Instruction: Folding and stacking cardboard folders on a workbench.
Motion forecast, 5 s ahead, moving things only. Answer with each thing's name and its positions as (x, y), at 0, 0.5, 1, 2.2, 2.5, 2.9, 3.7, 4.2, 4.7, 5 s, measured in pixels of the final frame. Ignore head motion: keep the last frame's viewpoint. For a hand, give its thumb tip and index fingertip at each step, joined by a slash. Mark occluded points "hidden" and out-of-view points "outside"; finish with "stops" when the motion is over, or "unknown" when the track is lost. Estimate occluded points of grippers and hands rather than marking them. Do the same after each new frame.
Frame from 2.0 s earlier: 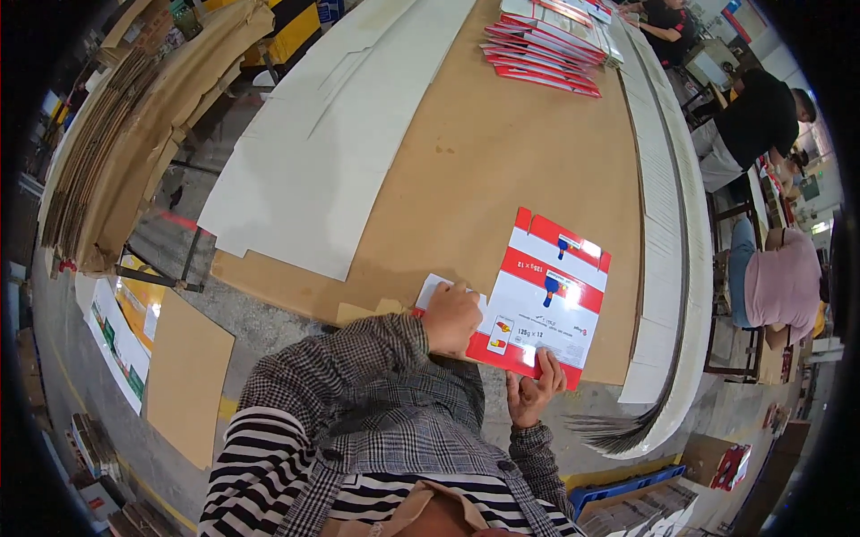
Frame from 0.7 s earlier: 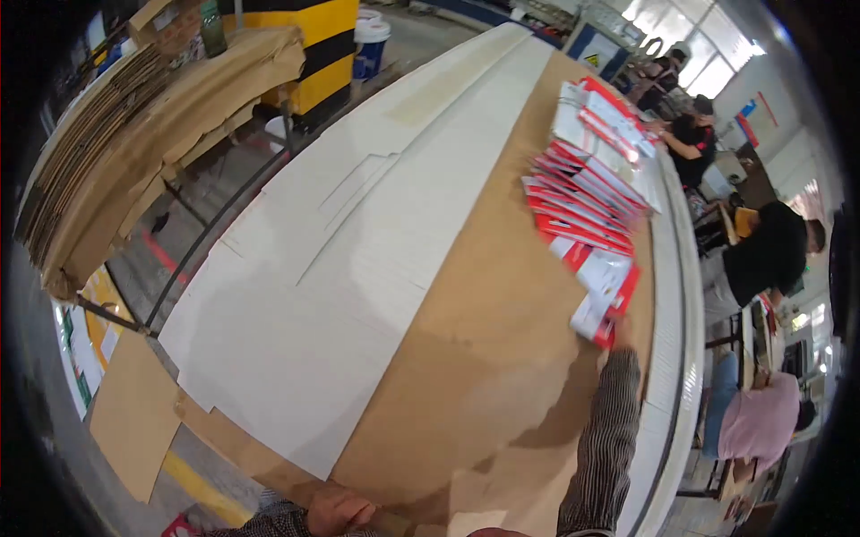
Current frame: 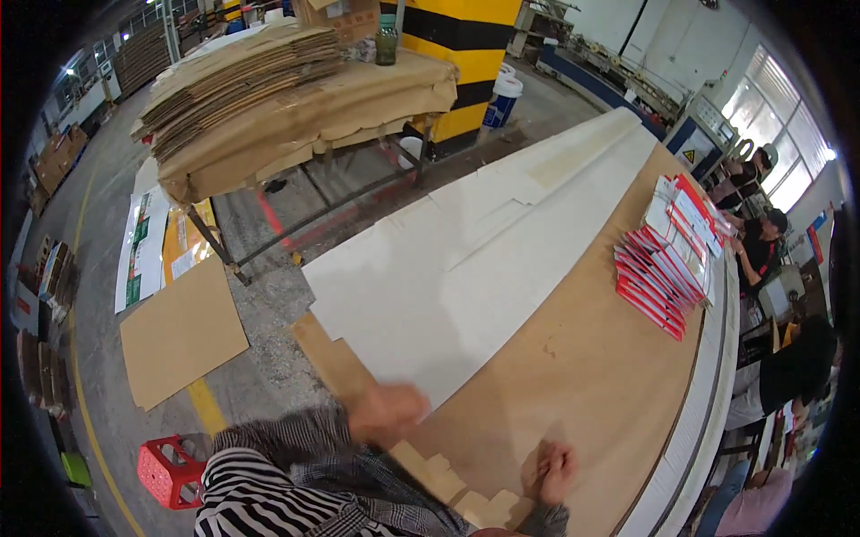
red and white cardboard folder: hidden (398, 313) (461, 464) (501, 470) (493, 471) (494, 482) (529, 492) (535, 496) (566, 506) (545, 499)
left hand: (417, 422)/(423, 412) (319, 260)/(305, 252) outside (509, 521)/(515, 509) (491, 533)/(513, 526) outside/(506, 529) (422, 471)/(435, 467) (429, 460)/(444, 453) (461, 484)/(459, 473) (456, 501)/(463, 495)
right hand: (557, 450)/(551, 450) (538, 499)/(537, 493) outside (533, 533)/(545, 525) outside/(513, 532) (507, 535)/(520, 532) outside outside/(510, 535) (524, 530)/(539, 533) (506, 536)/(518, 536)

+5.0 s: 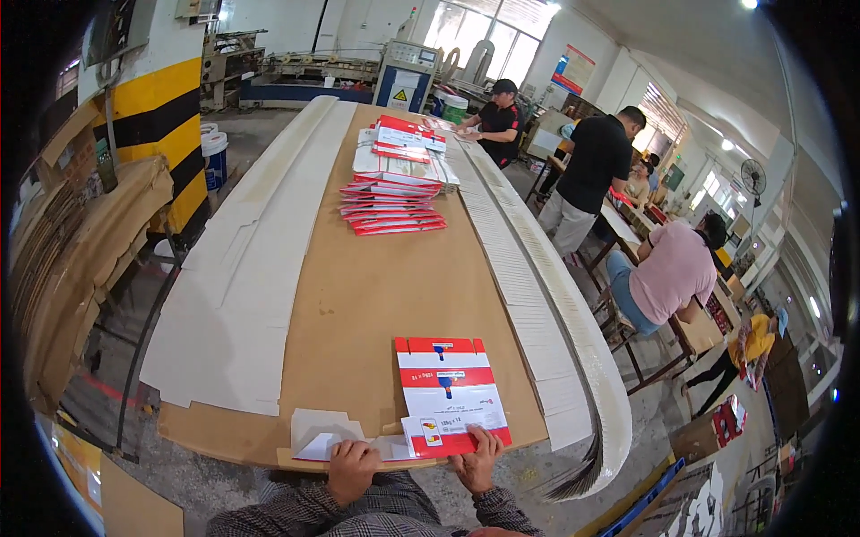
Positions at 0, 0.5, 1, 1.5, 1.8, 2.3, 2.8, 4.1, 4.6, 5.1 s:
red and white cardboard folder: (437, 405) (439, 411) (448, 406) (445, 405) (443, 410) (442, 413) (448, 408) (391, 232) hidden hidden
left hand: (375, 462)/(373, 454) (338, 467)/(351, 469) (389, 466)/(377, 455) (380, 453)/(381, 443) (382, 455)/(381, 446) (385, 445)/(384, 440) (397, 405)/(385, 406) (326, 447)/(320, 445) (184, 372)/(168, 365) (156, 360)/(151, 365)
right hand: (451, 455)/(459, 447) (457, 455)/(462, 447) (460, 459)/(462, 447) (448, 458)/(464, 466) (445, 464)/(461, 471) (444, 467)/(460, 477) (444, 474)/(452, 475) (392, 250)/(390, 256) (400, 417)/(397, 418) (397, 422)/(395, 417)

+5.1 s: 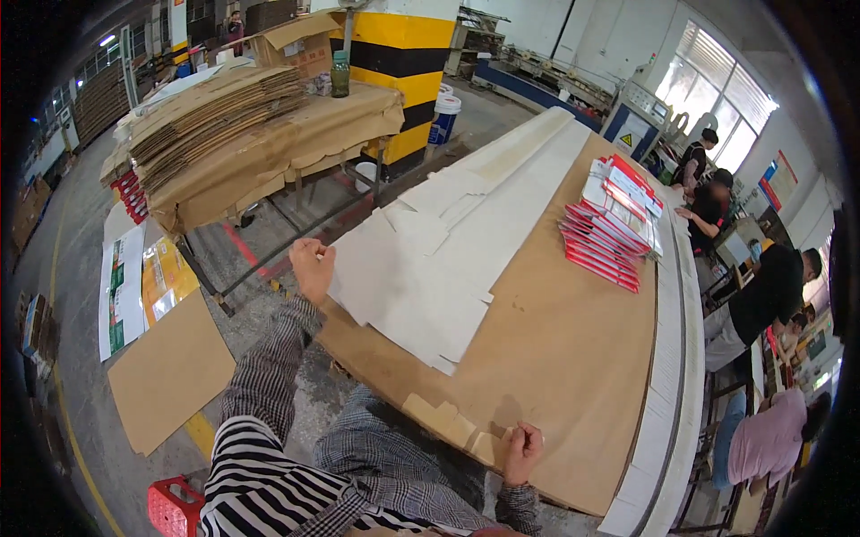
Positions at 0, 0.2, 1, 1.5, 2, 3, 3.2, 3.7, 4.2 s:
red and white cardboard folder: (403, 295) (453, 322) (501, 428) (507, 429) (494, 429) (524, 430) (528, 428) (548, 427) (533, 421)
left hand: (333, 258)/(324, 259) (427, 385)/(426, 380) (477, 458)/(486, 452) (513, 473)/(520, 465) (498, 484)/(519, 471) (403, 419)/(417, 409) (411, 401)/(420, 394) (445, 440)/(449, 429) (449, 465)/(461, 445)
right hand: (515, 431)/(516, 426) (476, 437)/(485, 413) (566, 510)/(577, 508) (536, 479)/(541, 469) (506, 486)/(501, 488) (541, 492)/(541, 482) (527, 492)/(517, 471) (531, 471)/(548, 461) (520, 472)/(528, 466)

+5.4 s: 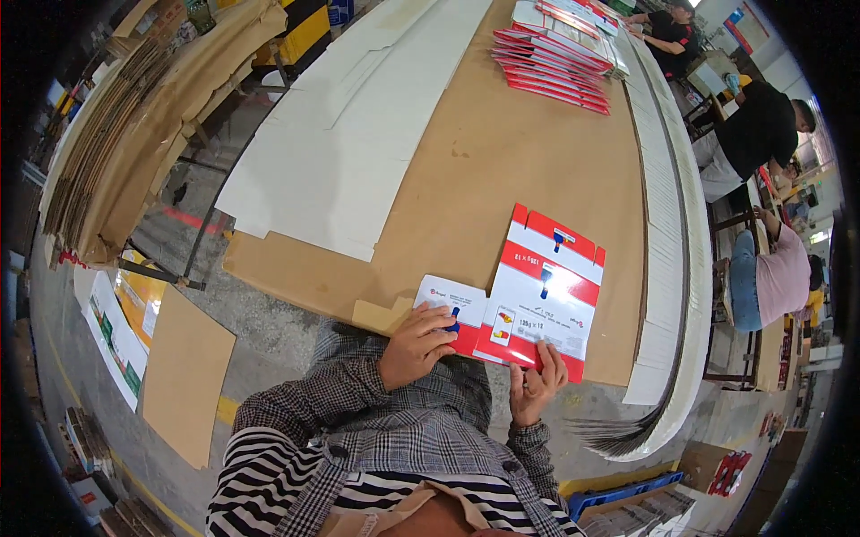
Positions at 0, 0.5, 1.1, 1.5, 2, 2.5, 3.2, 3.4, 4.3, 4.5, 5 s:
red and white cardboard folder: (529, 301) (530, 296) (531, 296) (530, 302) (539, 298) (541, 226) (555, 97) (555, 97) hidden hidden hidden
red and white cardboard folder: hidden hidden hidden hidden hidden hidden hidden hidden (340, 181) (370, 215) (461, 321)
left hand: (452, 353)/(453, 338) (451, 353)/(452, 340) (455, 346)/(460, 332) (481, 307)/(473, 301) (485, 303)/(478, 299) (388, 295)/(391, 298) (394, 305)/(388, 305) (371, 277)/(370, 279) (303, 210)/(305, 227) (409, 331)/(416, 330) (456, 358)/(474, 334)
right hand: (512, 365)/(525, 379) (509, 369)/(525, 388) (511, 373)/(525, 388) (514, 372)/(522, 386) (500, 390)/(492, 382) (596, 303)/(586, 279) (546, 125)/(545, 125) (525, 212)/(522, 218) (464, 309)/(469, 290) (439, 327)/(438, 302) (587, 406)/(581, 400)

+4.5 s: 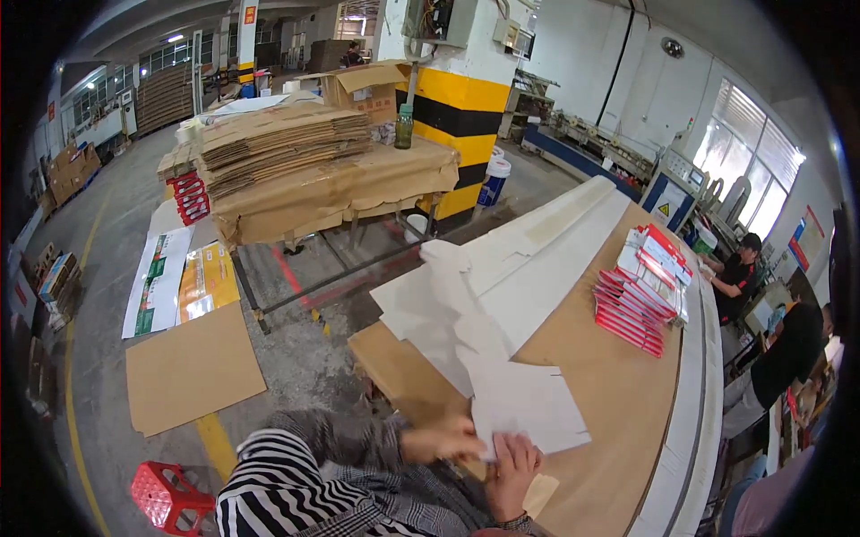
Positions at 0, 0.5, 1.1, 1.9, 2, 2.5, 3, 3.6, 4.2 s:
red and white cardboard folder: (497, 369) (498, 474) (519, 476) (514, 477) (516, 479) (512, 452) (541, 474) (566, 476) (547, 476)
left hand: (489, 448)/(488, 452) (486, 495)/(508, 483) (505, 503)/(515, 483) (509, 524)/(532, 515) (506, 526)/(531, 515) (459, 532)/(481, 521) (426, 450)/(434, 447) (465, 472)/(467, 461) (454, 496)/(461, 490)
right hand: (498, 460)/(510, 441) outside outside (516, 534)/(517, 530) (536, 526)/(534, 523) (520, 518)/(532, 517) outside/(528, 528) (550, 516)/(575, 503) (529, 520)/(539, 514)

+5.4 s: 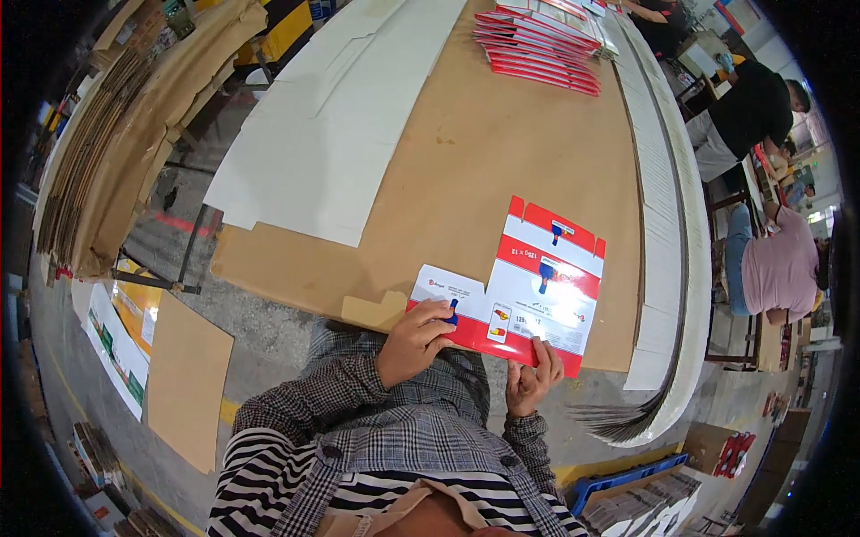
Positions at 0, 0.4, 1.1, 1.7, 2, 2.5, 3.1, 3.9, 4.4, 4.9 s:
red and white cardboard folder: (529, 293) (529, 293) (544, 309) (549, 164) (541, 95) hidden hidden hidden hidden hidden
red and white cardboard folder: hidden hidden hidden hidden hidden hidden (306, 176) (427, 253) (457, 288) (453, 288)
left hand: (450, 345)/(452, 331) (450, 345)/(451, 334) (488, 348)/(486, 325) (365, 290)/(364, 285) (361, 307)/(359, 296) (374, 280)/(372, 277) (227, 189)/(224, 201) (420, 354)/(430, 317) (439, 338)/(444, 327) (496, 336)/(498, 322)
right hand: (513, 359)/(524, 374) (506, 364)/(518, 381) (483, 377)/(487, 361) (606, 203)/(601, 202) (546, 94)/(547, 99) (486, 165)/(483, 173) (464, 251)/(459, 251) (528, 357)/(512, 345) (569, 371)/(579, 361) (531, 336)/(532, 325)

